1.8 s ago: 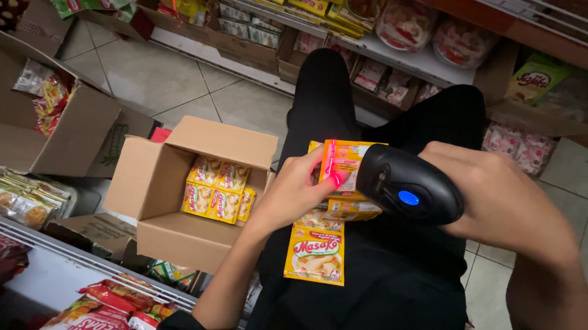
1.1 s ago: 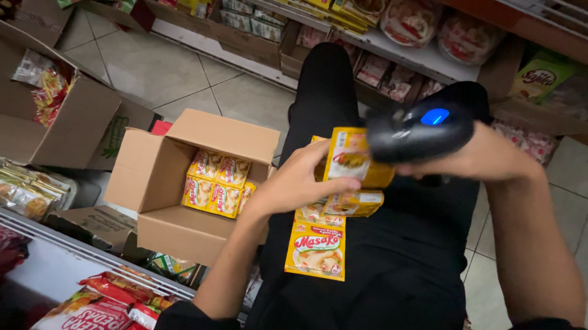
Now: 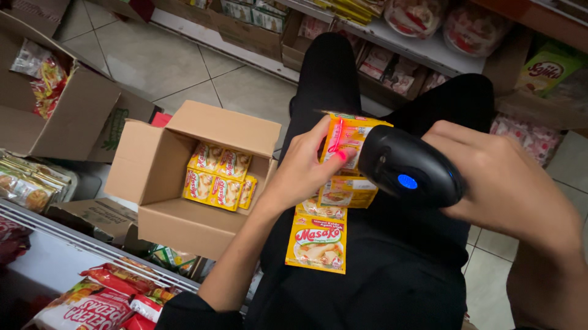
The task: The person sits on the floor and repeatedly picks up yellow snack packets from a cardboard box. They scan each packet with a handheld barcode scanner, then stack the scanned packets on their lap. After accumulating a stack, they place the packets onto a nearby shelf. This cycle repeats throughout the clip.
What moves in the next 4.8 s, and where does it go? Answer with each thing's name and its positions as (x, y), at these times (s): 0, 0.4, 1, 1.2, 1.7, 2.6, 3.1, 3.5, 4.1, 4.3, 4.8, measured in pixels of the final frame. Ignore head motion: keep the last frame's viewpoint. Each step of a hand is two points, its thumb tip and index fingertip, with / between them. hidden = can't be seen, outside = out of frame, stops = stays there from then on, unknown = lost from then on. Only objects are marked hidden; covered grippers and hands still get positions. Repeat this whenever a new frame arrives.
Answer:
black handheld barcode scanner: (410, 169) (424, 162) (431, 136) (419, 157) (409, 174) (419, 155) (405, 176) (418, 144) (420, 154) (408, 167) (400, 180)
strip of yellow Masako packets: (340, 178) (345, 166) (341, 176) (340, 171) (340, 171) (348, 138) (347, 139) (345, 141) (350, 151) (350, 148) (347, 154)
left hand: (352, 151)/(348, 129) (355, 140)/(359, 115) (352, 150)/(356, 130) (353, 152)/(351, 127) (352, 150)/(349, 126) (350, 152)/(351, 123) (349, 156)/(348, 124) (352, 167)/(353, 116) (351, 162)/(350, 132) (352, 163)/(350, 132) (348, 163)/(341, 134)
right hand: (437, 190)/(422, 155) (425, 195)/(406, 148) (414, 173)/(416, 140) (438, 185)/(424, 143) (427, 199)/(415, 155) (429, 182)/(413, 146) (425, 202)/(411, 155) (402, 182)/(391, 149) (437, 182)/(426, 147) (432, 195)/(415, 155) (417, 203)/(389, 168)

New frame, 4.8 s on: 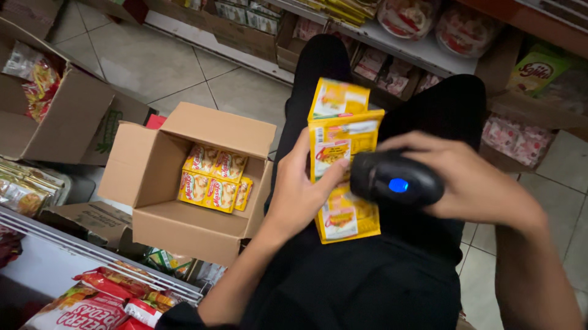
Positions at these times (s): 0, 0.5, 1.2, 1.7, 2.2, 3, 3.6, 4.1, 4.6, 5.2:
black handheld barcode scanner: (396, 180) (432, 125) (400, 175) (403, 171) (447, 139) (406, 190) (397, 165) (399, 170) (404, 174) (415, 145)
strip of yellow Masako packets: (343, 154) (347, 160) (345, 161) (338, 162) (349, 160) (340, 164) (336, 138) (338, 139) (338, 139) (342, 134)
left hand: (344, 163)/(337, 134) (341, 167)/(346, 141) (339, 160)/(339, 137) (334, 151)/(328, 118) (354, 187)/(354, 155) (345, 174)/(343, 152) (336, 164)/(330, 112) (340, 165)/(334, 132) (338, 163)/(331, 130) (342, 171)/(346, 149)
right hand: (413, 203)/(385, 168) (403, 172)/(399, 138) (417, 201)/(407, 159) (390, 202)/(377, 169) (415, 179)/(402, 134) (429, 219)/(414, 173) (385, 203)/(374, 174) (422, 196)/(405, 153) (415, 205)/(394, 167) (391, 186)/(387, 155)

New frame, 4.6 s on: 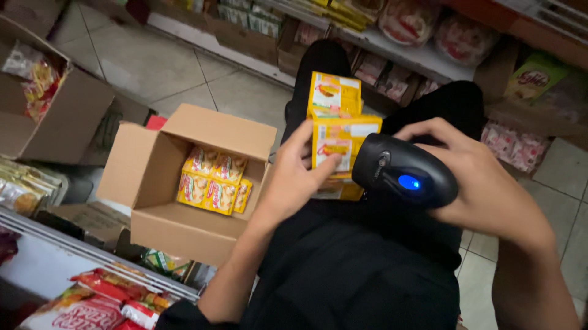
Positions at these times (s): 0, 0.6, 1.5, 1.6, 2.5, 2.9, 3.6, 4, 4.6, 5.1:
black handheld barcode scanner: (405, 171) (416, 143) (417, 151) (432, 108) (357, 83) (391, 79) (396, 108) (383, 157) (392, 146) (398, 145)
strip of yellow Masako packets: (340, 136) (344, 131) (340, 135) (343, 134) (336, 146) (334, 144) (330, 137) (327, 130) (334, 125) (328, 122)
left hand: (339, 159)/(333, 127) (343, 168)/(347, 147) (342, 158)/(344, 134) (342, 157)/(344, 133) (336, 145)/(337, 119) (322, 129)/(330, 110) (332, 141)/(328, 121) (330, 142)/(323, 113) (330, 151)/(328, 103) (342, 163)/(342, 135)
right hand: (415, 203)/(395, 164) (391, 184)/(388, 153) (421, 174)/(411, 128) (417, 146)/(415, 106) (347, 107)/(339, 95) (372, 104)/(370, 90) (375, 147)/(370, 124) (407, 179)/(392, 143) (378, 181)/(369, 142) (400, 176)/(397, 146)

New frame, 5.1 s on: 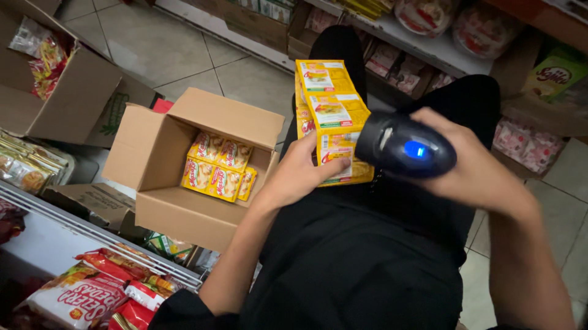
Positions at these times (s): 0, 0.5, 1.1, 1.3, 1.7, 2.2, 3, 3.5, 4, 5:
black handheld barcode scanner: (404, 146) (391, 171) (412, 155) (432, 138) (415, 166) (412, 184) (436, 163) (402, 17) (355, 13) (252, 162)
strip of yellow Masako packets: (334, 121) (337, 122) (343, 128) (340, 133) (336, 133) (336, 131) (337, 150) (320, 101) (320, 111) (328, 94)
left hand: (348, 162)/(348, 134) (345, 165)/(351, 137) (350, 179)/(354, 124) (356, 178)/(356, 147) (357, 171)/(362, 153) (356, 184)/(362, 148) (296, 136)/(300, 107) (315, 108)/(302, 82) (320, 125)/(311, 94) (331, 111)/(310, 86)
right hand: (405, 176)/(403, 146) (414, 194)/(398, 157) (396, 192)/(390, 162) (405, 172)/(401, 148) (431, 191)/(421, 162) (432, 211)/(414, 173) (423, 205)/(410, 159) (390, 23)/(365, 21) (336, 22)/(324, 17) (267, 160)/(266, 151)

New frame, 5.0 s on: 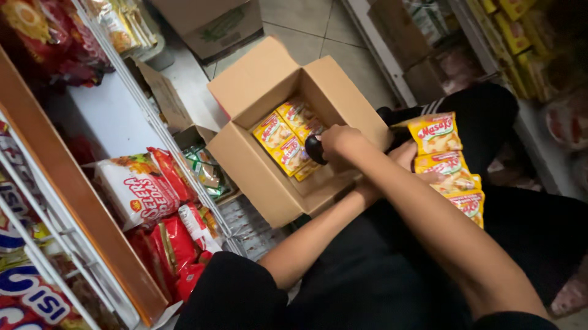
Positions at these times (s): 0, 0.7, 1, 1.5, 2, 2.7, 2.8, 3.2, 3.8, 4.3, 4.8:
black handheld barcode scanner: (316, 148) (335, 126) stops
strip of yellow Masako packets: (444, 165) (441, 162) (469, 181) outside outside outside outside outside outside outside outside
left hand: (438, 180)/(430, 145) (428, 169)/(429, 137) (474, 163)/(482, 131) outside unknown
right hand: (331, 159)/(333, 150) (335, 138)/(330, 120) (510, 153)/(509, 144) outside unknown

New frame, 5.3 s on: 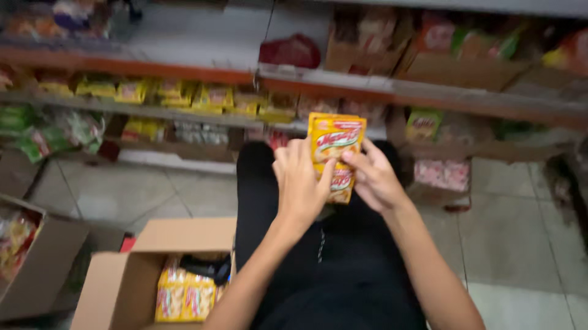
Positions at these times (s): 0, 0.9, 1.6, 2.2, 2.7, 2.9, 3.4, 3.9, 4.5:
strip of yellow Masako packets: (335, 156) outside outside outside outside outside hidden hidden hidden
left hand: (333, 158)/(310, 133) outside outside outside outside outside (280, 302)/(267, 299) (300, 293)/(268, 307) (308, 286)/(304, 283)
right hand: (348, 154)/(341, 132) outside outside outside outside outside (278, 297)/(265, 291) (289, 303)/(282, 302) (287, 306)/(281, 305)

